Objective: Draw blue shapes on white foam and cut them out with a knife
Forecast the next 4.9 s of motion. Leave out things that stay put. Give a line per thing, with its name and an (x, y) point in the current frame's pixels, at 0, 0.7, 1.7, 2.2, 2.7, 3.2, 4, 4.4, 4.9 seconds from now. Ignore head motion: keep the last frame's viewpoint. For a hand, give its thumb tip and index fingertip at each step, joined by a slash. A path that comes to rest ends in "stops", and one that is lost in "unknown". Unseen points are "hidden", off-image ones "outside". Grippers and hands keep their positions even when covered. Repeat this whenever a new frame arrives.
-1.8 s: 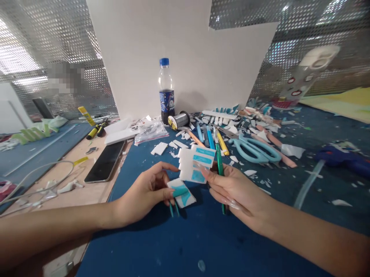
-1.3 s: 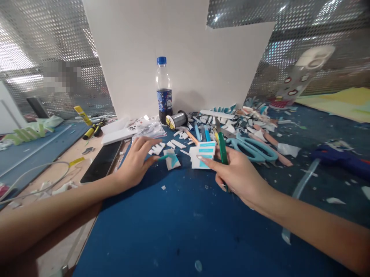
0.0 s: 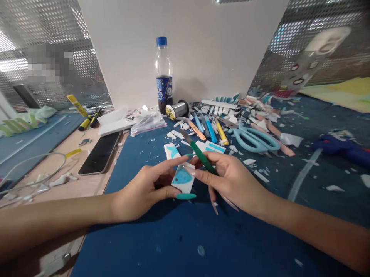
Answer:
green utility knife: (202, 157) (203, 163) (190, 174) (189, 178) (188, 176) (188, 178) (190, 182) (190, 185) (194, 184)
foam piece with blue fish-head shape: (184, 178) (182, 181) (162, 169) (161, 172) (161, 172) (163, 175) (166, 177) (164, 180) (161, 177)
left hand: (182, 189)/(188, 156) (179, 190)/(183, 165) (179, 188)/(166, 177) (180, 191)/(163, 178) (180, 191)/(159, 184) (178, 189)/(159, 185) (172, 187)/(174, 179) (169, 182)/(176, 175) (174, 181)/(175, 171)
right hand: (187, 170)/(188, 169) (184, 177)/(188, 177) (192, 174)/(192, 177) (190, 176)/(192, 178) (189, 175)/(193, 177) (190, 175)/(191, 179) (192, 175)/(191, 179) (194, 177)/(190, 180) (198, 176)/(191, 179)

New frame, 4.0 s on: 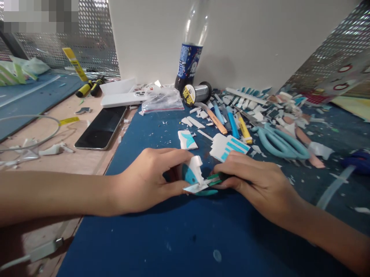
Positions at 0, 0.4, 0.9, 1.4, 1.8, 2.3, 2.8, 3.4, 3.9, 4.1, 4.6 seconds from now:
foam piece with blue fish-head shape: (193, 172) (196, 177) (196, 174) (197, 175) (196, 175) (196, 173) (196, 175) (198, 177) (198, 179) stops
left hand: (189, 182)/(193, 173) (191, 177)/(197, 169) (201, 178)/(198, 165) (197, 181)/(194, 169) (196, 177)/(197, 165) (197, 175)/(198, 162) (191, 177)/(197, 164) (189, 170)/(199, 163) (190, 172)/(202, 164) (186, 171)/(201, 165) (193, 178)/(201, 167)

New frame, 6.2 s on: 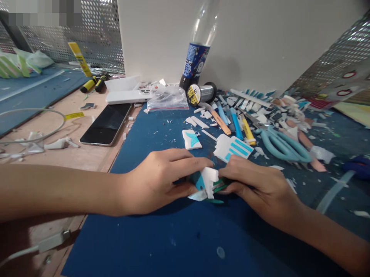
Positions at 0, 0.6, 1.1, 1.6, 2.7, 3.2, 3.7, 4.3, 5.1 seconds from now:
green utility knife: (220, 185) (222, 180) (223, 179) (221, 181) (224, 184) (225, 184) (226, 182) (224, 185) (227, 191)
foam piece with blue fish-head shape: (206, 182) (207, 175) (207, 174) (207, 176) (208, 182) (209, 181) (209, 181) (209, 185) (213, 191)
left hand: (192, 170)/(209, 165) (199, 175)/(199, 168) (203, 176)/(203, 165) (195, 173)/(204, 171) (193, 177)/(205, 174) (201, 185)/(207, 173) (206, 183)/(206, 168) (196, 181)/(206, 174) (192, 182)/(210, 178)
right hand: (224, 179)/(219, 179) (226, 178)/(221, 178) (227, 174)/(221, 177) (224, 174)/(221, 179) (221, 177)/(220, 185) (229, 178)/(228, 186) (229, 181)/(221, 182) (224, 179)/(219, 184) (225, 179)/(220, 185)

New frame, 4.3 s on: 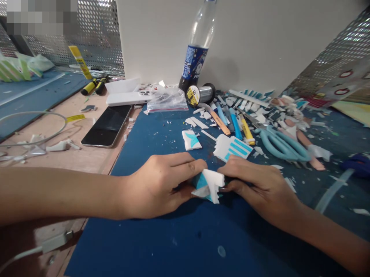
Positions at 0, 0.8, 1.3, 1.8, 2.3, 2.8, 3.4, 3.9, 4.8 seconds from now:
green utility knife: (224, 185) (227, 190) (228, 185) (225, 182) (230, 180) (232, 183) (229, 187) stops
foam piece with blue fish-head shape: (209, 185) (213, 190) (212, 187) (212, 192) (214, 191) (216, 196) (215, 201) stops
left hand: (196, 181)/(206, 174) (192, 182)/(210, 177) (200, 183)/(209, 172) (194, 179)/(209, 175) (205, 189)/(214, 176) (209, 198)/(212, 181) (196, 189)/(209, 183) stops
right hand: (223, 179)/(218, 184) (225, 179)/(220, 184) (227, 177)/(220, 179) (225, 179)/(218, 181) (234, 180)/(223, 181) (233, 184)/(225, 182) (230, 180)/(223, 185) (228, 183)/(223, 186) (230, 185)/(220, 185)

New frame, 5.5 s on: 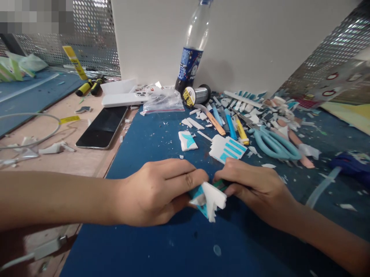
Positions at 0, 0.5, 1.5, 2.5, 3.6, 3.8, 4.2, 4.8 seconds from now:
green utility knife: (219, 185) (218, 188) (222, 184) (225, 182) (224, 179) (223, 180) (221, 182) (220, 184)
left hand: (189, 184)/(207, 182) (185, 183)/(206, 182) (199, 195)/(208, 182) (208, 199)/(208, 169) (200, 187)/(203, 175) (196, 186)/(202, 175) (200, 190)/(201, 177) (197, 185)/(203, 179)
right hand: (226, 180)/(216, 184) (224, 180)/(215, 184) (223, 180)/(218, 183) (232, 181)/(221, 182) (222, 170)/(223, 179) (223, 175)/(221, 179) (221, 176)/(219, 180) (223, 179)/(218, 182)

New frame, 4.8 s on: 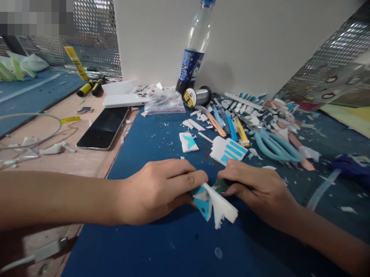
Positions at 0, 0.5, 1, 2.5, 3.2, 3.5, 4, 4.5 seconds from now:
green utility knife: (221, 186) (222, 180) (218, 176) (221, 167) (218, 175) (218, 175) (217, 178) (217, 181)
foam piece with blue fish-head shape: (209, 202) (210, 193) (203, 182) (196, 164) (198, 166) (198, 167) (198, 171) (199, 177)
left hand: (199, 187)/(204, 181) (203, 189)/(212, 165) (200, 186)/(213, 160) (192, 175)/(206, 150) (199, 183)/(208, 154) (199, 184)/(208, 156) (200, 186)/(209, 164) (198, 185)/(213, 171)
right hand: (224, 182)/(219, 184) (227, 180)/(221, 180) (222, 173)/(219, 176) (223, 165)/(221, 170) (222, 171)/(219, 176) (221, 171)/(219, 177) (221, 172)/(217, 177) (220, 174)/(217, 178)

